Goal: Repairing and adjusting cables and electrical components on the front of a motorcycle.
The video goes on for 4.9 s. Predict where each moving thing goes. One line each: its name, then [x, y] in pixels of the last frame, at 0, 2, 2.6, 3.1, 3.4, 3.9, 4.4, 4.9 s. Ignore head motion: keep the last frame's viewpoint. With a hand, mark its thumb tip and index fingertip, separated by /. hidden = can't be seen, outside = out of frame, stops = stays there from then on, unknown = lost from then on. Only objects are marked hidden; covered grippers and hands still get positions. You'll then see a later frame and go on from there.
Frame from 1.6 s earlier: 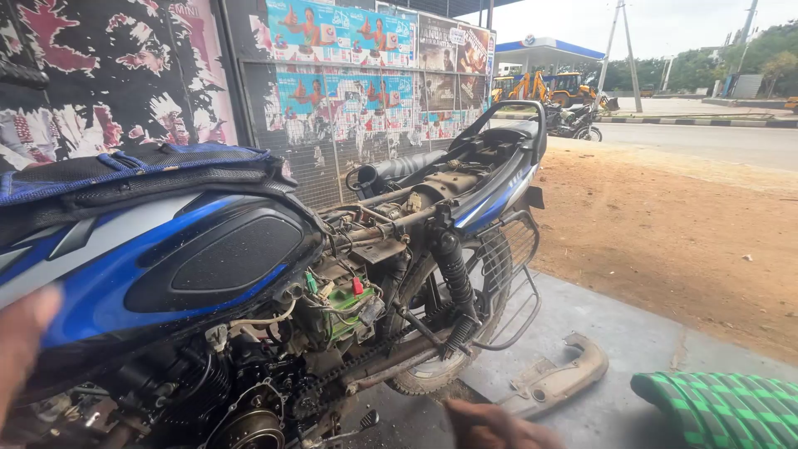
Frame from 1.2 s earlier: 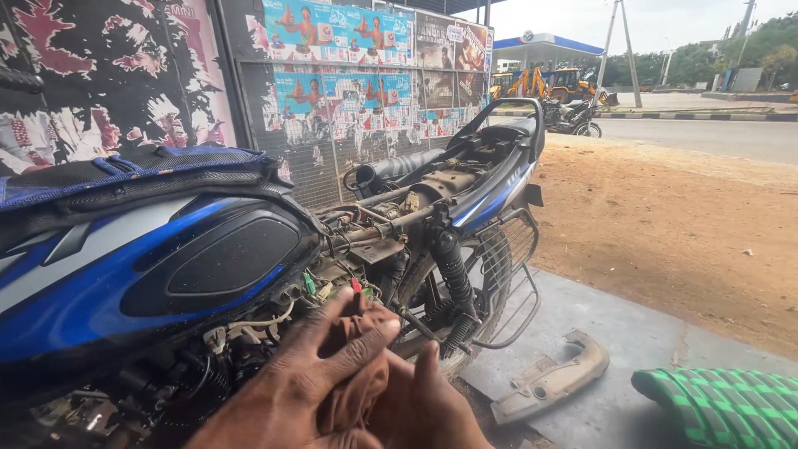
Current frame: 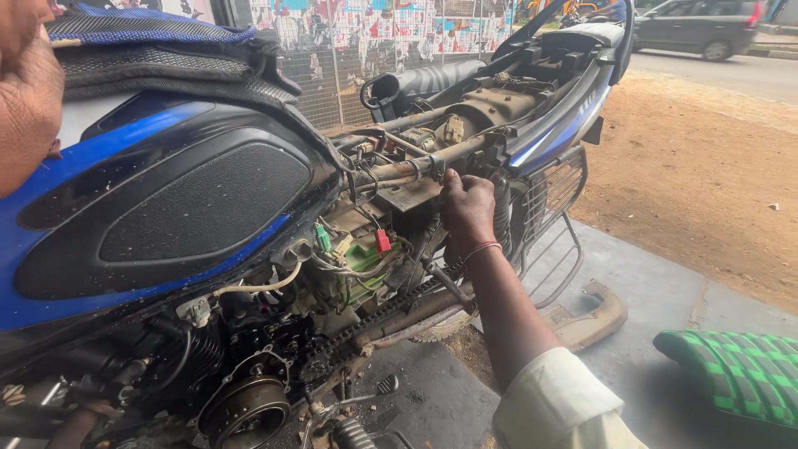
brown cloth rag: [22, 27] hidden hidden hidden outside [408, 135] [428, 163] [413, 152]
black sleeved cable: [353, 190] [353, 190] [425, 115] [432, 32] [425, 18] [389, 77] [400, 180] [398, 188]
left hand: [45, 97]/[47, 113] [184, 122]/[180, 122] [151, 120]/[145, 120] unknown
right hand: [451, 172]/[447, 191] [553, 196]/[539, 172] [433, 26]/[417, 23] outside outside outside [361, 57]/[355, 49] [358, 95]/[354, 103]

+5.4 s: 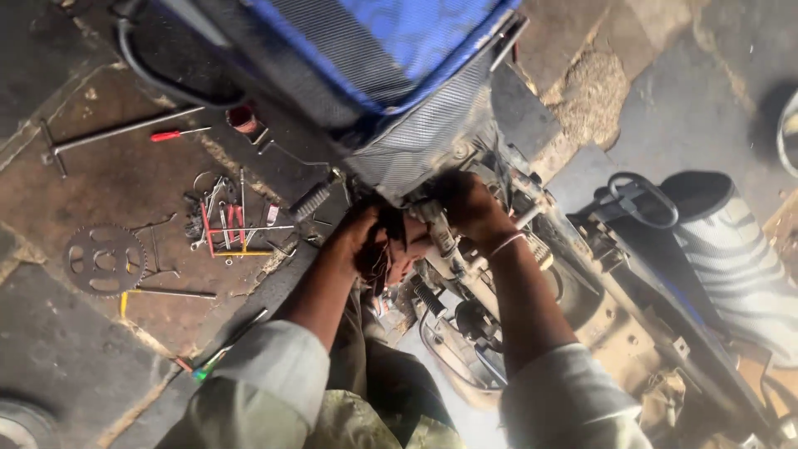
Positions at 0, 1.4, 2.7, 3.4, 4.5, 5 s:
brown cloth rag: [394, 249] [362, 274] [338, 216] [401, 277] [407, 268] [406, 266]
black sleeved cable: [418, 200] [444, 200] [414, 209] [405, 221] [416, 203] [423, 196]
left hand: [392, 208]/[405, 228] [340, 235]/[337, 228] [404, 241]/[436, 214] [397, 212]/[402, 225] [389, 206]/[388, 197] [394, 207]/[400, 198]
right hand: [436, 188]/[429, 190] [468, 241]/[462, 214] [427, 259]/[426, 251] [428, 191]/[425, 177] [432, 199]/[427, 185] [424, 219]/[419, 201]

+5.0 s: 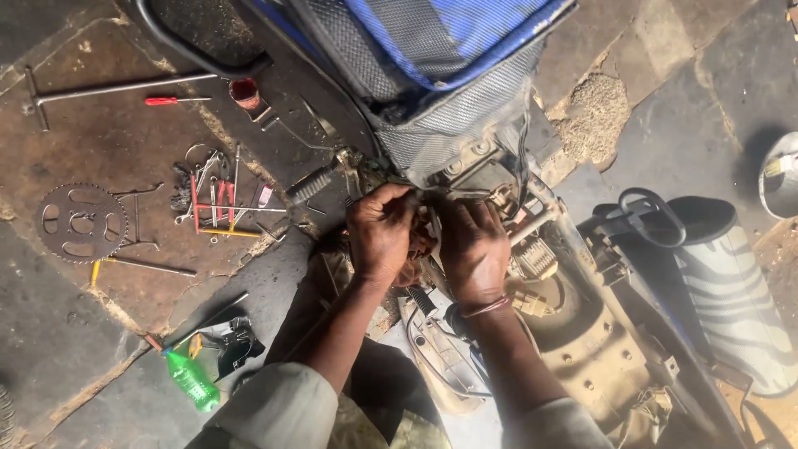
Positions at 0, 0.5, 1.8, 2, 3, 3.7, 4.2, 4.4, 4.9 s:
brown cloth rag: [415, 256] [419, 251] [349, 233] [343, 232] [394, 265] [430, 254] [434, 251] [439, 261] [448, 284]
black sleeved cable: [430, 195] [425, 193] [437, 199] [454, 202] [428, 188] [444, 186] [444, 190] [455, 200] [431, 194]
left hand: [410, 198]/[418, 190] [407, 194]/[414, 190] [417, 193]/[426, 196] [431, 196]/[425, 193] [405, 198]/[411, 202] [430, 186]/[428, 210] [423, 189]/[415, 216] [420, 213]/[415, 218] [445, 213]/[443, 210]
right hand: [441, 213]/[440, 194] [424, 213]/[431, 176] [461, 219]/[450, 203] [486, 238]/[473, 210] [469, 204]/[465, 194] [457, 193]/[458, 185] [465, 191]/[467, 182] [478, 195]/[476, 199] [449, 213]/[439, 201]

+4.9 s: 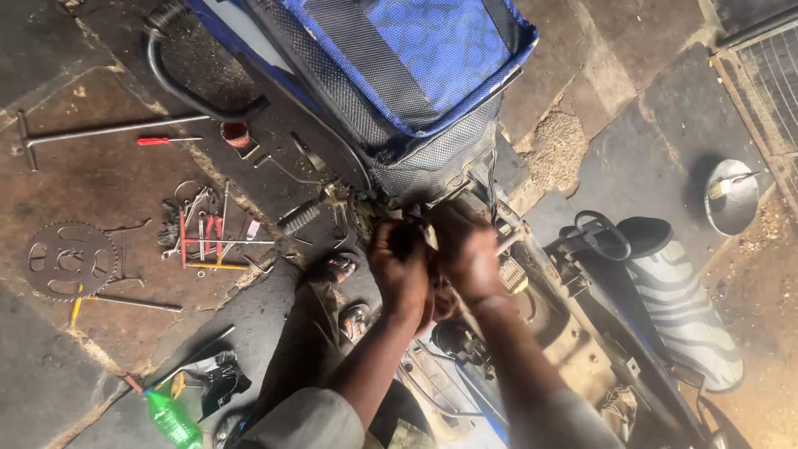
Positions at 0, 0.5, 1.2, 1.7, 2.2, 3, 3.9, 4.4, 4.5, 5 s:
brown cloth rag: [436, 299] [428, 289] [415, 279] [416, 292] [418, 289] [409, 290] [402, 286] [411, 279] [414, 286] [400, 305]
black sleeved cable: [418, 217] [412, 222] [415, 217] [414, 220] [420, 220] [416, 227] [421, 226] [412, 225] [407, 217] [396, 218]
left hand: [431, 234]/[429, 231] [412, 227]/[415, 218] [408, 225]/[410, 224] [411, 225]/[405, 220] [417, 228]/[417, 225] [418, 236]/[423, 237] [413, 239]/[412, 234] [430, 254]/[417, 240] [416, 236]/[402, 227] [392, 225]/[389, 215]
right hand: [435, 233]/[426, 223] [427, 222]/[431, 216] [424, 219]/[418, 208] [425, 221]/[417, 215] [434, 236]/[435, 208] [428, 233]/[427, 227] [437, 227]/[440, 215] [428, 224]/[417, 220] [419, 216]/[410, 209] [408, 213]/[412, 207]

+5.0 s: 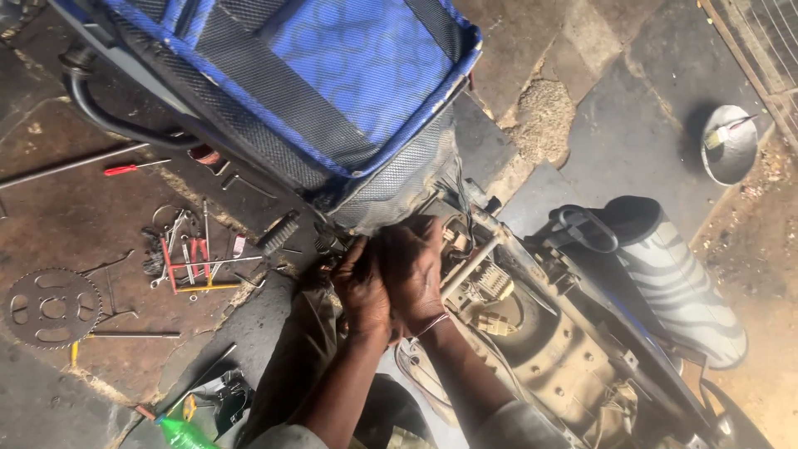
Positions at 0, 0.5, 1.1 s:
brown cloth rag: [393, 327] [404, 321] [399, 307]
black sleeved cable: [377, 239] [393, 236] [396, 243]
left hand: [375, 245]/[371, 234] [389, 243]/[383, 238] [398, 246]/[398, 250]
right hand: [386, 236]/[389, 229] [407, 238]/[408, 229] [418, 249]/[412, 229]

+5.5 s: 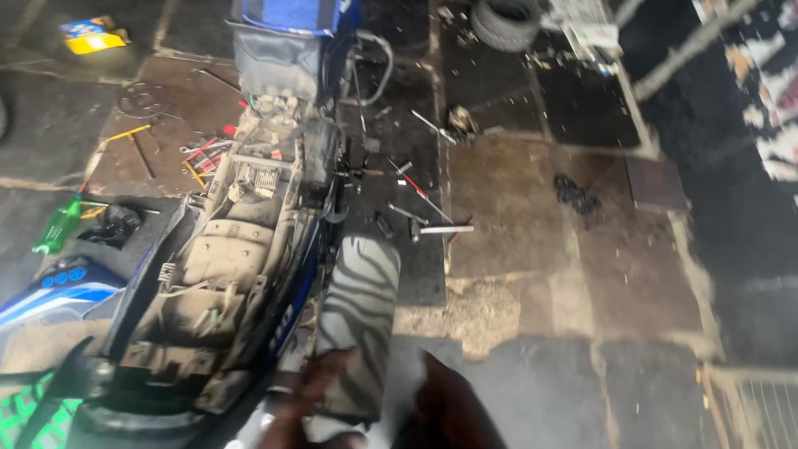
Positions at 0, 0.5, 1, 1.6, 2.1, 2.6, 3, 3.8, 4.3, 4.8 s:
brown cloth rag: [322, 380] [286, 259] [159, 305] stops
black wiring harness: hidden hidden hidden [255, 64] [251, 80] [268, 84] [260, 89] [271, 128] [270, 83] [260, 94]
left hand: [356, 415]/[349, 370] [316, 227]/[316, 228] [300, 129]/[282, 116] [250, 67]/[244, 59] [258, 80]/[252, 75] [258, 75]/[247, 57] [255, 85]/[240, 77] [271, 98]/[253, 96] [274, 62]/[253, 55] [264, 87]/[240, 77]
right hand: [430, 384]/[420, 376] [492, 294]/[477, 290] [427, 177]/[422, 178] [315, 124]/[316, 127] [287, 88]/[287, 90] [287, 92]/[286, 93] [287, 89]/[293, 97] [289, 153]/[289, 153] [292, 99]/[297, 94] [277, 100]/[286, 94]

